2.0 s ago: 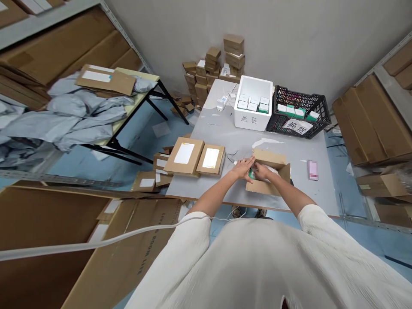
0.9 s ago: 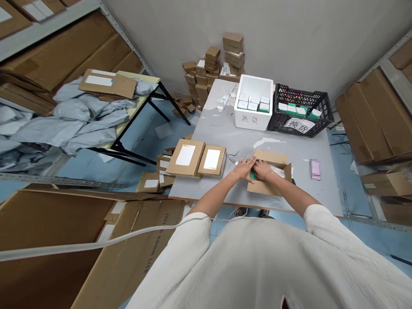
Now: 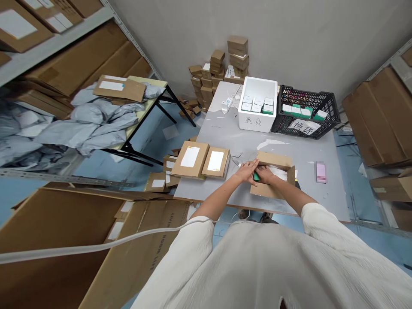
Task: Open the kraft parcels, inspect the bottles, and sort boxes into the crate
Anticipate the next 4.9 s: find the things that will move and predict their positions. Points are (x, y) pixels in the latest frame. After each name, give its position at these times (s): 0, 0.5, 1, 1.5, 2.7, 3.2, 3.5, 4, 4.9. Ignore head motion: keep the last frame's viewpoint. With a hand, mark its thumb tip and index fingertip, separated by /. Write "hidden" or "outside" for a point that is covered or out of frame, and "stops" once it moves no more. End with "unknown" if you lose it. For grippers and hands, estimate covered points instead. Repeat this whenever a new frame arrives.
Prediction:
open kraft shipping box: (273, 176) (273, 176) (271, 177) (271, 174) (271, 171) (271, 171) (272, 170) (267, 155) (261, 135)
green and white product box: (257, 176) (262, 173) (276, 168) (320, 150) (302, 165) (300, 162) stops
left hand: (259, 186)/(259, 159) (259, 186)/(259, 159) (261, 187)/(261, 160) (262, 187)/(263, 160) (262, 182)/(260, 164) (246, 180)/(248, 165) (254, 191)/(259, 173) (254, 172)/(254, 157) unknown
right hand: (258, 183)/(255, 170) (267, 181)/(262, 165) (281, 174)/(279, 157) (327, 155)/(340, 139) (305, 168)/(313, 157) (295, 188)/(291, 174) (292, 186)/(287, 176) (286, 165)/(283, 163) (282, 137)/(280, 136)

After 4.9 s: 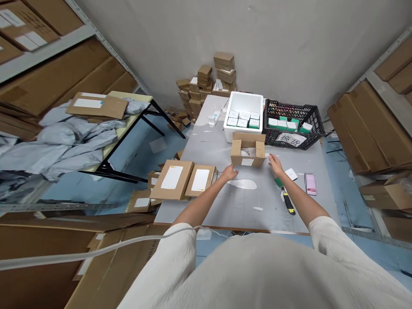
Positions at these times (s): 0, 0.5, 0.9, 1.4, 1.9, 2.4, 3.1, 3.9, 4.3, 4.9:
green and white product box: (287, 177) (287, 177) (287, 181) (267, 193) (266, 198) (268, 198) (268, 199) (266, 201) stops
right hand: (268, 155)/(267, 153) (289, 171)/(289, 167) (289, 183)/(292, 177) (269, 200)/(271, 189) (270, 203)/(270, 190) (273, 182)/(272, 178) (275, 196)/(269, 187) (268, 199)/(267, 197) (267, 199)/(264, 192) (268, 203)/(268, 196)

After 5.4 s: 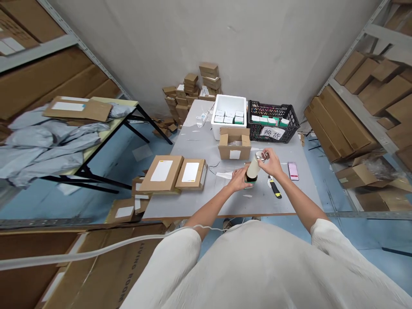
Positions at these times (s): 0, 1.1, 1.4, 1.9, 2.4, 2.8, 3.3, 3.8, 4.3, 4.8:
green and white product box: (250, 179) (251, 183) (251, 183) (251, 183) (251, 183) (251, 183) (251, 183) (251, 183) (251, 183) (250, 168)
left hand: (252, 185)/(251, 166) (256, 166)/(250, 157) (255, 169)/(250, 161) (254, 168)/(250, 163) (252, 164)/(250, 162) (247, 158)/(248, 163) (250, 162)/(248, 165) (250, 175)/(247, 163) (251, 179)/(252, 167) (248, 165)/(247, 157)
right hand: (259, 161)/(262, 155) (255, 158)/(254, 156) (254, 162)/(256, 159) (253, 163)/(257, 161) (254, 165)/(258, 162) (254, 164)/(254, 161) (253, 165)/(253, 162) (248, 173)/(250, 155) (250, 170)/(253, 158) (262, 166)/(266, 157)

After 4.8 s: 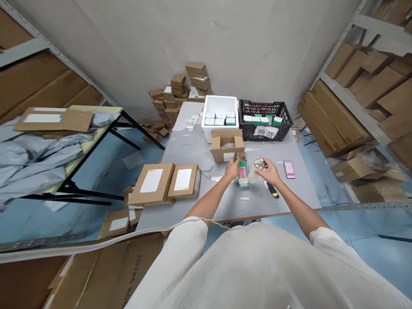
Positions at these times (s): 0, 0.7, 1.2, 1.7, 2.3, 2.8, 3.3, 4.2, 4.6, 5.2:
green and white product box: (243, 173) (246, 181) (244, 189) (242, 189) (243, 189) stops
cream bottle with silver cap: (256, 169) (255, 167) (253, 167) (248, 166) (249, 165) (248, 170) (247, 176) (245, 182) (246, 185) hidden
left hand: (242, 168)/(240, 159) (241, 176)/(245, 172) (239, 182)/(242, 178) (238, 183)/(240, 180) (238, 182)/(240, 180) (239, 181)/(242, 175) (241, 185)/(244, 172) (242, 187)/(242, 170) (239, 185)/(240, 177) (240, 183)/(242, 180)
right hand: (255, 170)/(259, 160) (254, 167)/(259, 156) (253, 165)/(258, 154) (250, 165)/(256, 154) (251, 165)/(256, 154) (249, 173)/(249, 160) (248, 181)/(246, 168) (247, 185)/(247, 177) (254, 180)/(255, 174) (254, 186)/(252, 184)

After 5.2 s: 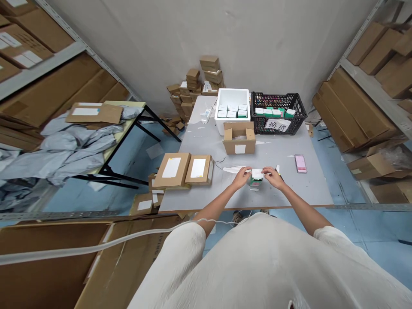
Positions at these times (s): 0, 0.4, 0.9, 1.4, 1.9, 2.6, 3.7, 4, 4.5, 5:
green and white product box: (256, 178) (257, 177) (257, 176) (252, 179) (248, 174) (261, 157) (264, 103) (236, 89) (217, 94) (217, 102)
left hand: (250, 173)/(253, 169) (254, 181)/(254, 170) (253, 180)/(254, 170) (251, 187)/(251, 170) (241, 184)/(244, 171) (252, 170)/(251, 159) (255, 137)/(257, 131) (236, 130)/(239, 123) (223, 130)/(227, 125) (224, 131)/(227, 125)
right hand: (265, 175)/(262, 174) (262, 180)/(260, 175) (259, 183)/(259, 177) (256, 184)/(256, 178) (251, 176)/(255, 170) (266, 156)/(270, 149) (268, 109)/(272, 101) (240, 95)/(243, 87) (216, 94)/(219, 89) (217, 104)/(216, 99)

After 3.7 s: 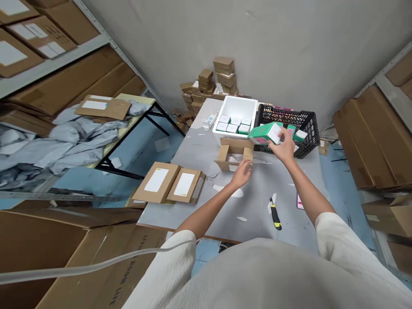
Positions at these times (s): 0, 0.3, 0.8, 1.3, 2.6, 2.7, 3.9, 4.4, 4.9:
open kraft shipping box: (234, 155) (235, 156) (234, 155) (232, 156) (235, 163) (235, 164) (195, 179) (86, 183) (48, 203)
green and white product box: (266, 134) (237, 110) (219, 108) (219, 116) (228, 116) (228, 116) hidden hidden hidden
left hand: (249, 171)/(254, 163) (229, 157)/(234, 149) (215, 154)/(221, 148) (216, 155)/(222, 148) (216, 163)/(213, 160) (216, 165)/(213, 161) (166, 202)/(159, 185) (52, 214)/(19, 202) (86, 208)/(80, 192)
right hand: (270, 142)/(276, 134) (240, 118)/(245, 109) (216, 109)/(221, 103) (218, 118)/(219, 112) (243, 174)/(248, 165) (243, 173)/(248, 167) (214, 192)/(219, 180) (109, 185)/(118, 171) (126, 191)/(131, 182)

